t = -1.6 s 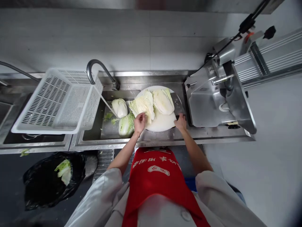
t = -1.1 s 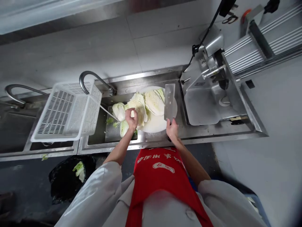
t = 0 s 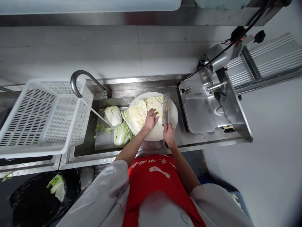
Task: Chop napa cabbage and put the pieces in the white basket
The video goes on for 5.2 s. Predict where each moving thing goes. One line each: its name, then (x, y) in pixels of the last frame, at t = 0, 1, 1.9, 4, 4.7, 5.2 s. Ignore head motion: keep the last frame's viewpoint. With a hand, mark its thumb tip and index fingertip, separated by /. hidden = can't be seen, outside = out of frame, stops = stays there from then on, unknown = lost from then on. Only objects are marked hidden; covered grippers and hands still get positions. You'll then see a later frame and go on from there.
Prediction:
steel cleaver: (166, 110) hidden (164, 111) (160, 105) (183, 111) (176, 124)
pale napa cabbage half: (155, 107) (156, 109) (155, 110) hidden (159, 109) (162, 110)
left hand: (158, 116)/(159, 114) (164, 121)/(151, 109) (162, 123)/(150, 109) unknown

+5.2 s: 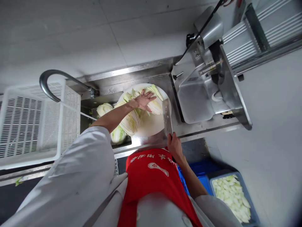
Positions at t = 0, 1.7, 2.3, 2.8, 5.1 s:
steel cleaver: (168, 117) (170, 103) (193, 106) (190, 105) (190, 105)
green-leafed napa cabbage half: (133, 117) (133, 117) (133, 117) (133, 117) (124, 118)
left hand: (151, 112)/(156, 98) (152, 112)/(154, 96) (150, 114)/(163, 99) (151, 114)/(161, 100) (128, 121)/(121, 122)
right hand: (169, 135)/(168, 137) (171, 116)/(171, 119) (192, 118)/(196, 116) unknown

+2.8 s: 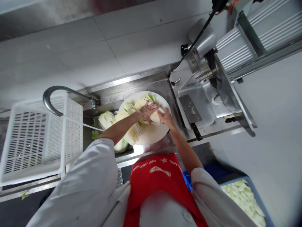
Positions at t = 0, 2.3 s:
green-leafed napa cabbage half: (129, 125) (123, 128)
left hand: (151, 122)/(160, 107) (129, 130)/(122, 131)

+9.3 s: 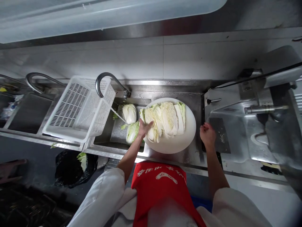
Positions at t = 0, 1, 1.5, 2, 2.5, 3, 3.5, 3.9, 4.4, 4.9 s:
steel cleaver: (219, 136) (219, 136) (219, 136) (219, 136) (219, 136) (219, 136) (219, 136) (219, 135) (222, 137) (162, 132)
green-leafed napa cabbage half: (152, 122) (152, 124) (149, 127) (148, 136) (149, 137) (152, 136) (151, 137) (155, 134) (155, 137) (150, 137)
left hand: (153, 122)/(148, 117) (152, 121)/(145, 117) (148, 123)/(148, 122) (144, 138)/(147, 128) (142, 137)/(152, 134) (147, 135)/(155, 133) (145, 141)/(153, 133) (153, 134)/(146, 127) (143, 134)/(141, 129) (135, 134)/(136, 135)
right hand: (201, 127)/(202, 124) (176, 143)/(174, 138) (148, 129)/(152, 127) (152, 134)/(148, 124) (161, 141)/(155, 130) (162, 143)/(157, 133) (173, 143)/(170, 137) (218, 153)/(226, 150) (214, 155)/(223, 150) (170, 154)/(172, 156)

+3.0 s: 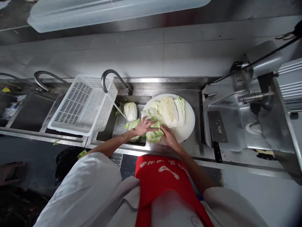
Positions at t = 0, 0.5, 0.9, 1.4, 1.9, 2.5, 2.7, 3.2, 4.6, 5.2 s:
steel cleaver: (218, 128) (218, 128) (217, 127) (219, 128) (164, 124) (157, 123) (153, 117) (160, 127) (168, 126) (160, 120)
left hand: (150, 127)/(157, 125) (147, 132)/(155, 125) (155, 126)/(148, 120) (146, 127)/(143, 122) (138, 126)/(139, 127) (153, 123)/(155, 123) (154, 124)/(156, 124) (154, 123)/(156, 123) (151, 135)/(145, 125) (151, 136)/(146, 125)
right hand: (163, 135)/(159, 126) (174, 134)/(171, 129) (216, 143)/(223, 140) (213, 145)/(221, 140) (171, 142)/(173, 144) (162, 136)/(164, 137) (159, 130)/(161, 132) (167, 141)/(169, 142) (173, 144)/(174, 147) (165, 132)/(168, 134)

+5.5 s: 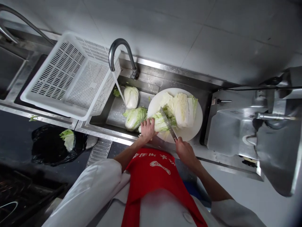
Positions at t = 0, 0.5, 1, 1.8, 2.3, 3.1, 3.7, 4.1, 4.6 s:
steel cleaver: (168, 122) (173, 113) (169, 119) (167, 112) (163, 116) (160, 120) (157, 115) (156, 120) (153, 117)
green-leafed napa cabbage half: (159, 122) (163, 119) (162, 121) (161, 121) (159, 122) (157, 126) (156, 126) (155, 129) (152, 127)
left hand: (158, 131)/(154, 119) (166, 127)/(158, 114) (163, 127)/(157, 116) (160, 127)/(158, 121) (161, 128)/(159, 122) (156, 127)/(155, 123) (157, 129)/(155, 124) (155, 129)/(155, 128) (158, 131)/(154, 126)
right hand: (176, 140)/(177, 142) (180, 130)/(181, 132) (176, 133)/(177, 135) (174, 129)/(176, 130) (170, 132)/(172, 134) (169, 135)/(172, 137) (165, 129)/(167, 130) (165, 135)/(168, 137) (161, 129)/(163, 130)

